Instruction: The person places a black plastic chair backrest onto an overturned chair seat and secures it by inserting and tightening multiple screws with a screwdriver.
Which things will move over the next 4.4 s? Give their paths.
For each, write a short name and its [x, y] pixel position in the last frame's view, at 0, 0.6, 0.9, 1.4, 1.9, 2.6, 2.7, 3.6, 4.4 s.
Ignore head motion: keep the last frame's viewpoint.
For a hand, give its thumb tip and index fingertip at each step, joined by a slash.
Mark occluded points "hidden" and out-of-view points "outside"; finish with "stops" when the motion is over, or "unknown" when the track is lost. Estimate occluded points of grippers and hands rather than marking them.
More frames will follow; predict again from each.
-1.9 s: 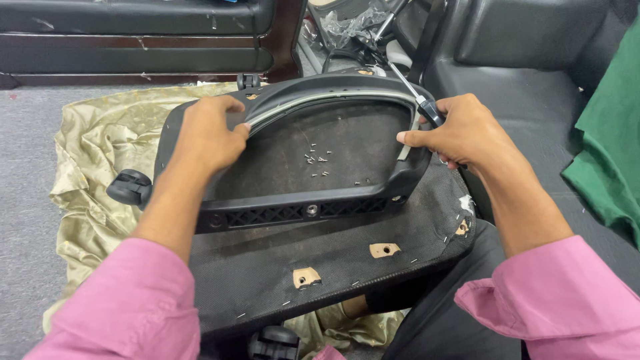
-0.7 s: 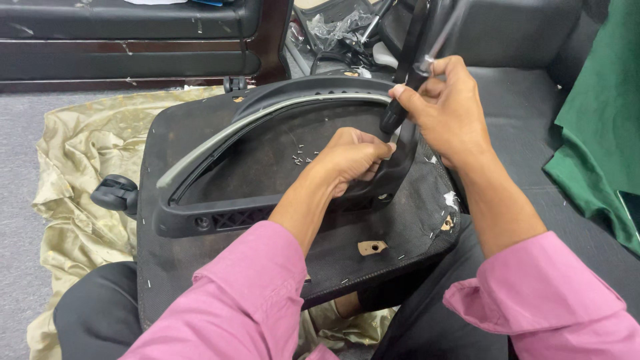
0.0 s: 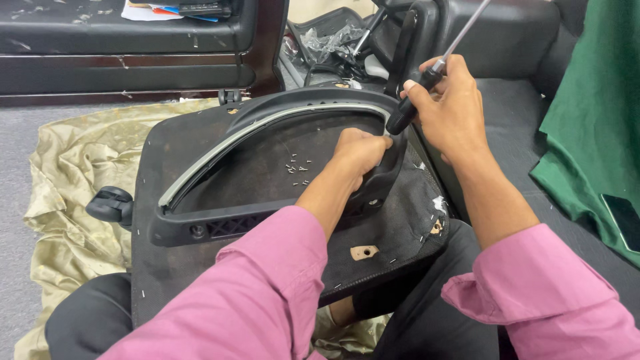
black-handled screwdriver: [435, 70] [433, 64] [418, 69] [431, 68] [433, 70] [399, 58] [397, 62] [356, 57] [316, 66]
black plastic D-shaped chair frame with grey trim: [280, 207] [280, 212] [282, 212] [282, 211] [325, 209] [329, 207] [324, 208] [292, 213] [290, 212]
left hand: [389, 141]/[384, 156] [389, 133]/[398, 142] [392, 135]/[400, 147] [387, 134]/[383, 118] [391, 137]/[347, 99] [389, 137]/[345, 101] [388, 139]/[340, 100] [320, 149]/[295, 106] [292, 150]/[274, 112]
right hand: [409, 84]/[427, 69] [406, 80]/[419, 62] [403, 79]/[416, 61] [404, 87]/[431, 61] [403, 84]/[427, 72] [381, 75]/[395, 72] [380, 77]/[395, 73] [340, 80]/[355, 70] [303, 84]/[312, 73]

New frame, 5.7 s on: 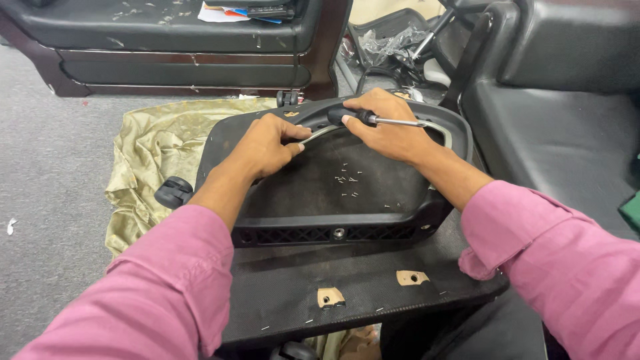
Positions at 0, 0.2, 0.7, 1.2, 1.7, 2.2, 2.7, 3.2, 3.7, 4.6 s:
black-handled screwdriver: [370, 118] [363, 121] [337, 155] [329, 157] [333, 157] [345, 148] [339, 150] [322, 166] [315, 167] [311, 175]
left hand: [298, 149]/[306, 133] [301, 145]/[310, 129] [298, 146]/[293, 139] [291, 143]/[271, 158] [285, 149]/[273, 159] [284, 147]/[278, 161] [283, 150]/[273, 159] [267, 164]/[263, 160] [251, 172]/[255, 166] [255, 169]/[260, 171]
right hand: [347, 119]/[346, 103] [339, 121]/[345, 100] [316, 151]/[320, 123] [308, 154]/[311, 123] [313, 152]/[314, 121] [325, 138]/[336, 107] [326, 142]/[329, 115] [304, 164]/[297, 133] [297, 169]/[286, 141] [290, 174]/[283, 142]

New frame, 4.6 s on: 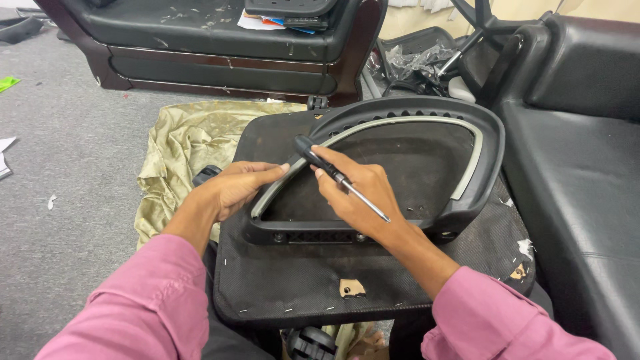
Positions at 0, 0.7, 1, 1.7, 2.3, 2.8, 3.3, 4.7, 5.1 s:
black-handled screwdriver: [340, 178] [346, 168] [333, 186] [316, 230] [317, 213] [322, 198] [309, 214] [307, 226] [319, 196]
black plastic D-shaped chair frame with grey trim: [348, 231] [356, 233] [343, 233] [391, 227] [387, 227] [396, 225] [387, 225] [382, 225] [399, 225]
left hand: [285, 170]/[288, 173] [292, 169]/[284, 169] [279, 185]/[283, 167] [257, 200]/[268, 175] [258, 201]/[272, 178] [258, 195]/[275, 176] [253, 198]/[273, 177] [264, 191]/[272, 178] [265, 192]/[272, 177]
right hand: [321, 175]/[315, 146] [333, 163]/[335, 142] [320, 188]/[310, 163] [295, 233]/[278, 206] [300, 214]/[289, 188] [302, 201]/[292, 176] [292, 217]/[282, 196] [288, 230]/[275, 207] [301, 195]/[293, 173]

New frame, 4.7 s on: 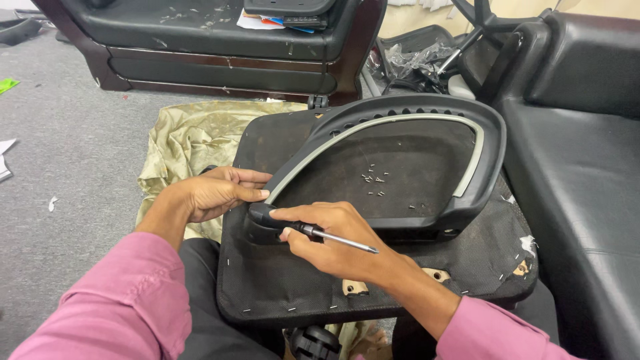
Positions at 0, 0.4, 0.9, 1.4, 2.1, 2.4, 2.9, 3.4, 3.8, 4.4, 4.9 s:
black-handled screwdriver: [309, 230] [321, 200] [359, 157] [397, 128] [470, 127] [469, 144] [454, 138] [430, 133] [477, 132] [559, 147] [535, 172]
black plastic D-shaped chair frame with grey trim: [384, 228] [400, 228] [362, 231] [363, 230] [361, 230] [363, 227] [363, 229] [363, 231] [361, 230] [387, 228] [338, 228]
left hand: [265, 194]/[272, 180] [265, 195]/[272, 180] [268, 200]/[275, 175] [268, 200]/[273, 173] [280, 197]/[279, 163] [353, 192]/[338, 134] [384, 179]/[375, 136] [381, 173]/[376, 145] [386, 173]/[377, 146] [446, 143]/[428, 143] [472, 174]/[475, 194]
right hand: [290, 234]/[277, 212] [303, 199]/[295, 176] [341, 151]/[343, 133] [384, 121]/[388, 108] [456, 113]/[456, 106] [455, 130]/[452, 123] [436, 131]/[437, 122] [418, 131]/[420, 118] [461, 122]/[462, 125] [545, 129]/[531, 134] [522, 159]/[507, 156]

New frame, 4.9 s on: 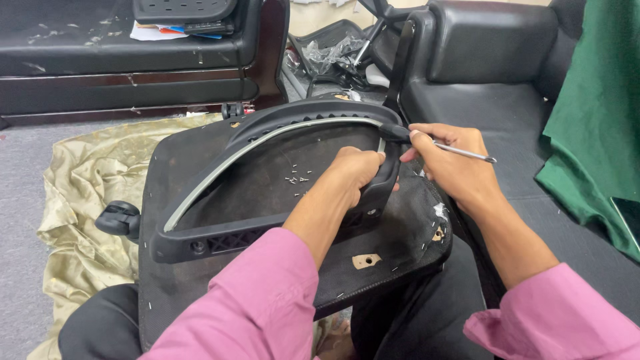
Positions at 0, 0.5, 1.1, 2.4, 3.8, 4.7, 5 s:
black-handled screwdriver: [430, 142] [429, 183] [431, 192] [445, 164] [366, 109] [274, 133] [254, 155]
black plastic D-shaped chair frame with grey trim: [272, 224] [254, 225] [239, 223] [271, 224] [330, 224] [295, 215] [293, 214]
left hand: [385, 152]/[392, 170] [376, 173]/[370, 185] [372, 174]/[369, 180] [347, 124]/[391, 152] [271, 106]/[332, 126] [155, 161]/[249, 146] [124, 184]/[222, 158]
right hand: [417, 132]/[408, 131] [410, 180]/[407, 156] [403, 192]/[400, 170] [420, 160]/[423, 142] [350, 109]/[354, 98] [257, 140]/[254, 122] [237, 161]/[232, 145]

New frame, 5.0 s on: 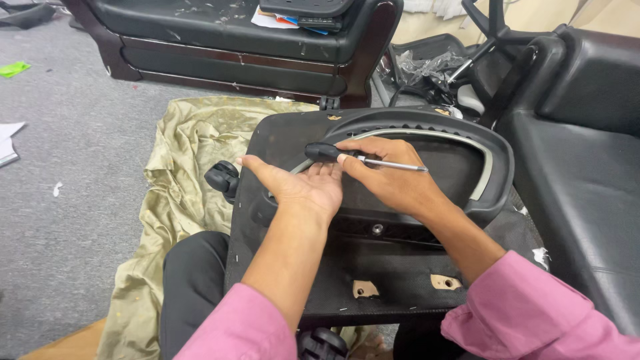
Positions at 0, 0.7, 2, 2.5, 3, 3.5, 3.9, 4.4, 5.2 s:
black-handled screwdriver: [360, 158] [344, 188] [419, 143] [481, 107] [389, 120] [298, 132] [299, 137] [336, 124] [397, 91]
black plastic D-shaped chair frame with grey trim: [376, 222] [334, 219] [378, 231] [374, 233] [375, 227] [348, 223] [340, 228] [348, 224] [376, 226]
left hand: [238, 160]/[316, 153] [268, 165]/[274, 156] [342, 148]/[322, 150] [331, 155]/[318, 156] [313, 163]/[302, 181] [302, 172]/[297, 179] [303, 168]/[297, 174] [313, 155]/[300, 177] [339, 142]/[309, 175]
right hand: [345, 160]/[341, 144] [327, 194]/[318, 174] [406, 138]/[411, 131] [455, 107]/[452, 118] [369, 130]/[370, 137] [281, 147]/[293, 146] [285, 151]/[297, 147] [316, 129]/[325, 137] [380, 95]/[390, 98]

